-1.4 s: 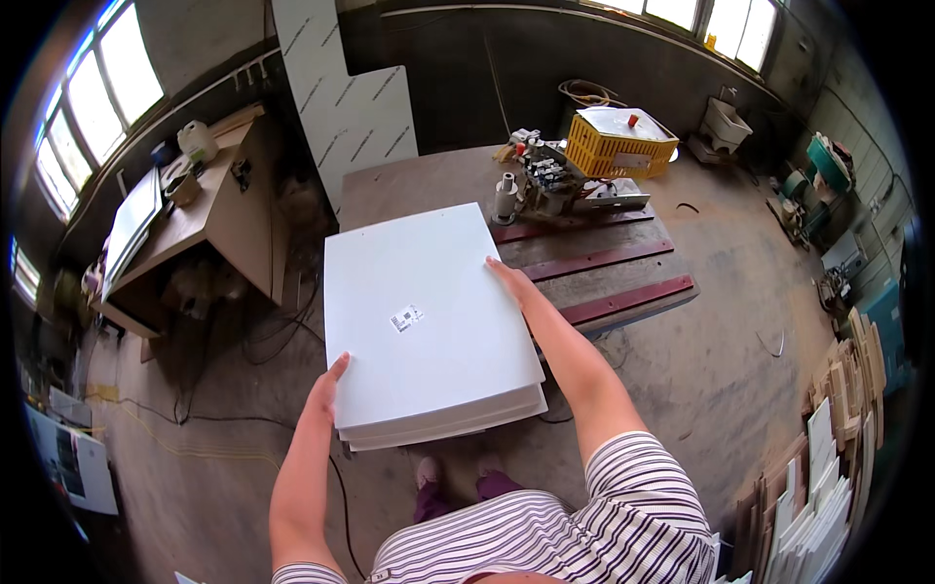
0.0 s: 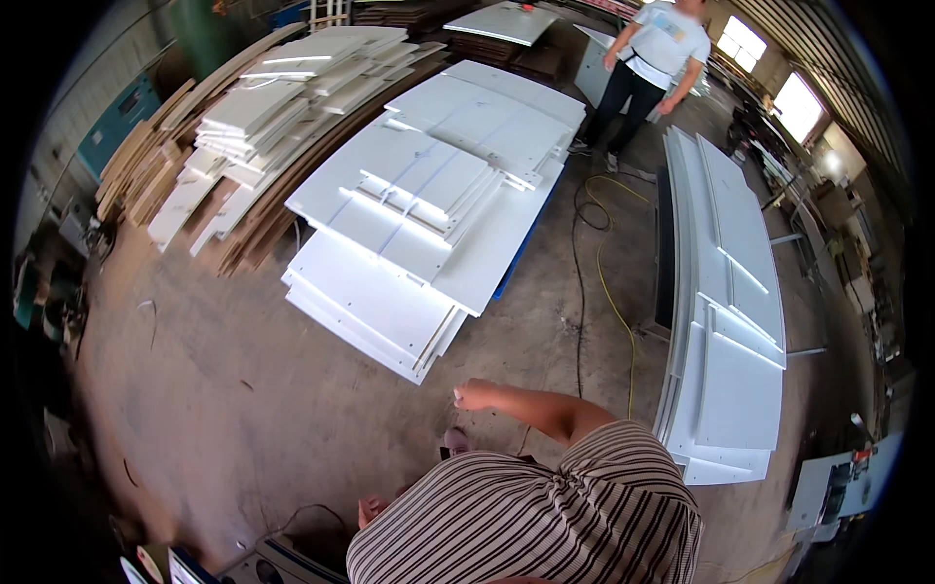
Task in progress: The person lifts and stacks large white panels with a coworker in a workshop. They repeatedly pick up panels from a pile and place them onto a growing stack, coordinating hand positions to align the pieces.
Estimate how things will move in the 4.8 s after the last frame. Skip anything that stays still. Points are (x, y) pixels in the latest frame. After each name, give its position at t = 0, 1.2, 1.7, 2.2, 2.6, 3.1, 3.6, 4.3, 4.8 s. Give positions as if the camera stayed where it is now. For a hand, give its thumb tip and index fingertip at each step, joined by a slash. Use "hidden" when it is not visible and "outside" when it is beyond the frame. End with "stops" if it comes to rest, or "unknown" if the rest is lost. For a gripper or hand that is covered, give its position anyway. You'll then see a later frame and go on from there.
strapped bundle of white panels: (424, 184) (432, 153) (431, 190) (413, 221) (394, 279) (353, 367) (365, 322) (370, 302) (377, 323)
left hand: (374, 499)/(371, 494) (410, 228)/(407, 226) (411, 298)/(404, 293) (397, 297)/(400, 307) (395, 360)/(402, 370) (363, 436)/(371, 444) (358, 372)/(365, 386) (380, 360)/(365, 365) (421, 400)/(405, 396)
right hand: (455, 405)/(460, 400) (478, 182)/(487, 173) (482, 220)/(495, 216) (481, 231)/(484, 239) (478, 274)/(479, 275) (419, 349)/(428, 352) (419, 310)/(433, 307) (470, 340)/(471, 335) (523, 310)/(523, 306)

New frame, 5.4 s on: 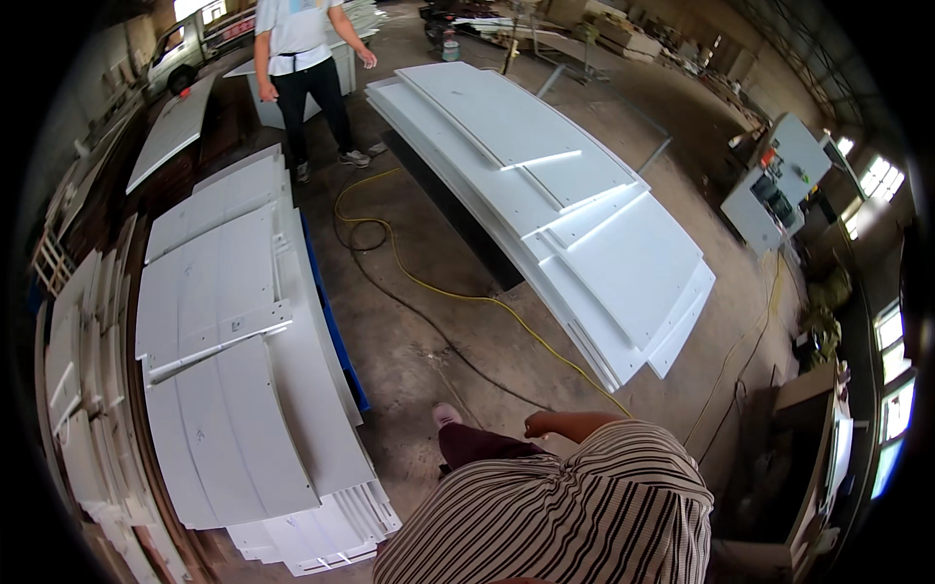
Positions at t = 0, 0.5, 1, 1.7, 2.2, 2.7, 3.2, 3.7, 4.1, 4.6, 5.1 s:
long narrow white grooved panel: (562, 178) (562, 178) (562, 178) (537, 155) (518, 134) (509, 141) (515, 136) (520, 141) (490, 150) (425, 157) (357, 158)
left hand: (397, 495)/(384, 487) (417, 442)/(407, 438) (469, 392)/(462, 396) (438, 339)/(437, 343) (441, 330)/(443, 331) (464, 384)/(461, 390) (455, 361)/(452, 368) (450, 276)/(452, 289) (463, 232)/(473, 250) (349, 228)/(361, 229) (336, 241)/(330, 244)
right hand: (523, 436)/(534, 435) (528, 297)/(526, 300) (509, 173)/(509, 178) (550, 219)/(566, 205) (561, 224)/(577, 212) (572, 225)/(576, 227) (577, 219)/(577, 225) (527, 232)/(530, 233) (528, 230)/(525, 233) (490, 201)/(481, 207) (379, 230)/(374, 228)

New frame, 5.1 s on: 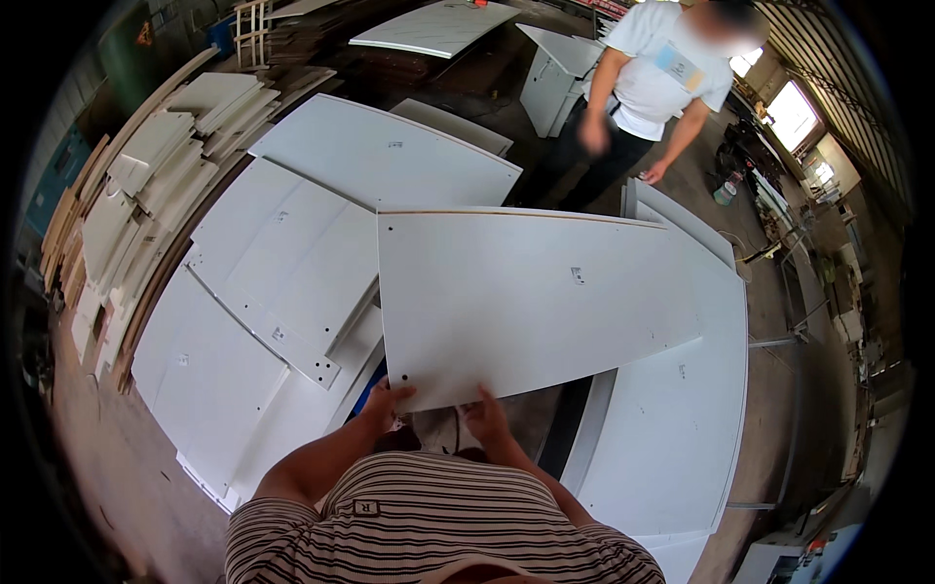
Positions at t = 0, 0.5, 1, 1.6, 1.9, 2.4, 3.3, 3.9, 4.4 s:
long narrow white grooved panel: (533, 299) (509, 248) (510, 233) (455, 194) (401, 164) (364, 153) (380, 157) (399, 163) (399, 163)
left hand: (412, 389)/(409, 378) (350, 302)/(344, 303) (436, 280)/(440, 288) (378, 217)/(378, 227) (375, 208)/(371, 220) (370, 222)/(348, 209) (382, 207)/(361, 193) (356, 303)/(352, 287) (370, 376)/(370, 369)
right hand: (474, 397)/(473, 386) (585, 336)/(578, 330) (552, 321)/(552, 312) (601, 323)/(592, 322) (512, 273)/(498, 273) (470, 260)/(466, 264) (470, 276)/(481, 288) (484, 336)/(488, 343) (518, 478)/(509, 478)

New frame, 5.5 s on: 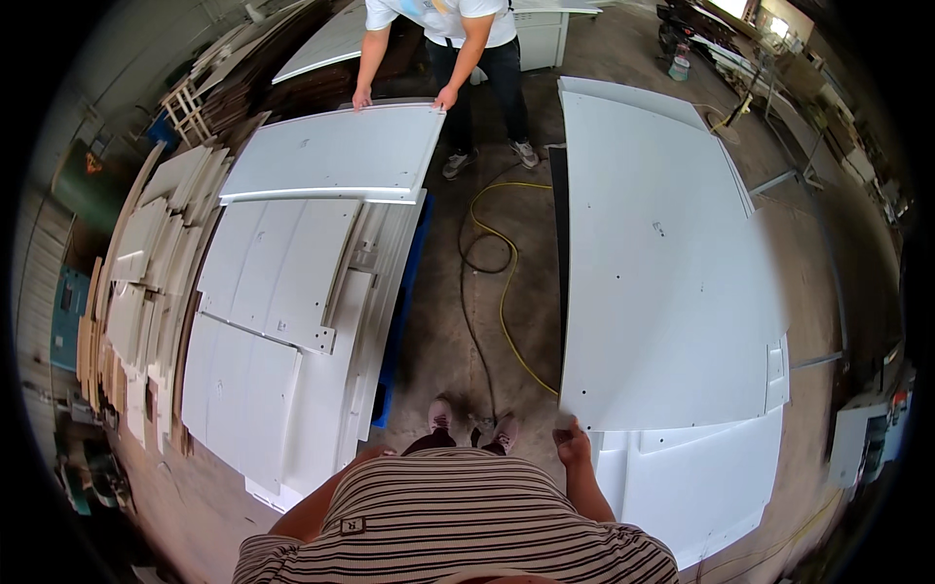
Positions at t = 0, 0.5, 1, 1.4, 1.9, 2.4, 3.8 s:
large white grooved panel: (660, 263) (659, 258) (643, 271) (644, 282) (616, 278) (535, 261) (280, 274)
left hand: (389, 460)/(391, 458) (406, 453)/(405, 448) (446, 440)/(446, 439) (481, 409)/(489, 416) (432, 388)/(442, 392) (353, 391)/(363, 392) (245, 413)/(248, 414)
right hand: (583, 420)/(576, 416) (610, 421)/(604, 417) (578, 430)/(577, 424) (557, 427)/(554, 422) (683, 457)/(674, 451) (628, 455)/(614, 449) (337, 434)/(337, 442)

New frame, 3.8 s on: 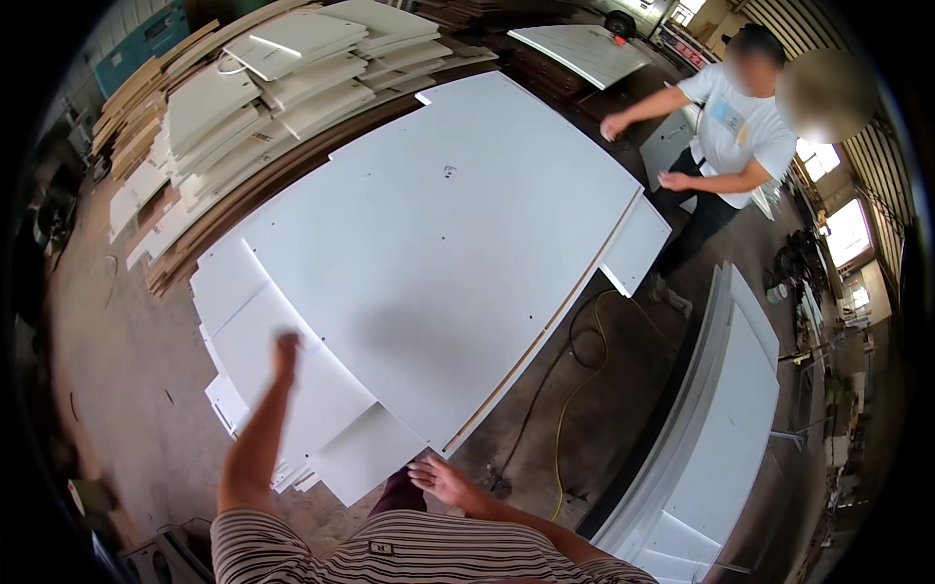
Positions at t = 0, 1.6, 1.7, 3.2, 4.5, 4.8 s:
large white grooved panel: (716, 438) (716, 445) (713, 440) (674, 375) (442, 237) (435, 228)
left hand: (296, 346)/(297, 348) (437, 504)/(441, 496) (445, 509)/(449, 503) (596, 461)/(582, 453) (394, 343)/(364, 320) (364, 329)/(340, 307)
right hand: (435, 456)/(423, 461) (640, 507)/(636, 505) (642, 501)/(639, 499) (666, 492)/(660, 483) (514, 399)/(519, 400) (472, 385)/(470, 393)

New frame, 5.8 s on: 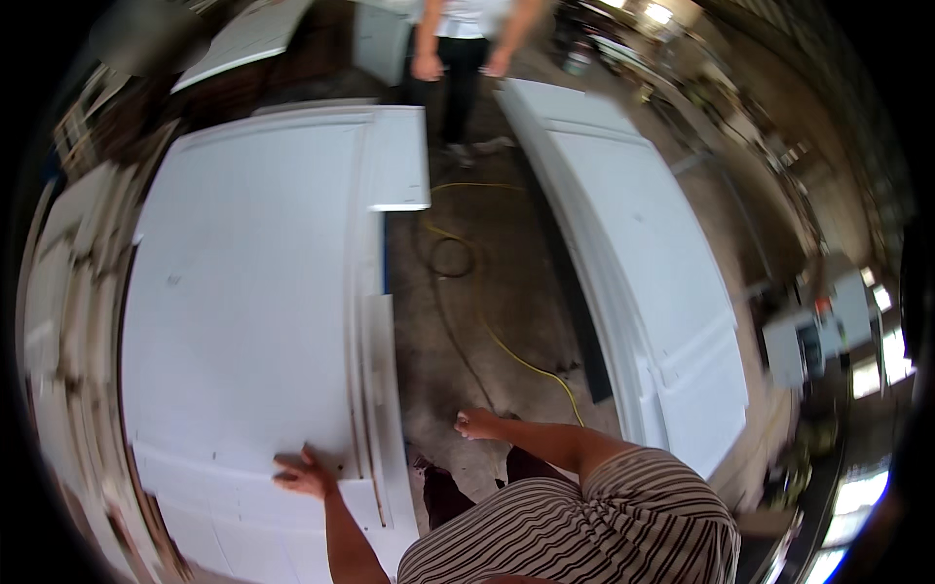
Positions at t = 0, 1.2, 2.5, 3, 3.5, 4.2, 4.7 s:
large white grooved panel: (643, 241) (623, 254) (414, 261) (249, 323) (238, 322) (241, 305) (311, 255)
left hand: (302, 452)/(275, 461) (577, 402)/(567, 407) (301, 447)/(300, 457) (269, 450)/(236, 464) (289, 470)/(267, 483) (338, 459)/(312, 472) (349, 494)/(323, 491)
right hand: (455, 425)/(461, 428) (610, 369)/(606, 370) (546, 396)/(524, 402) (423, 472)/(424, 483) (360, 420)/(379, 416) (363, 424)/(383, 413) (591, 402)/(588, 405)

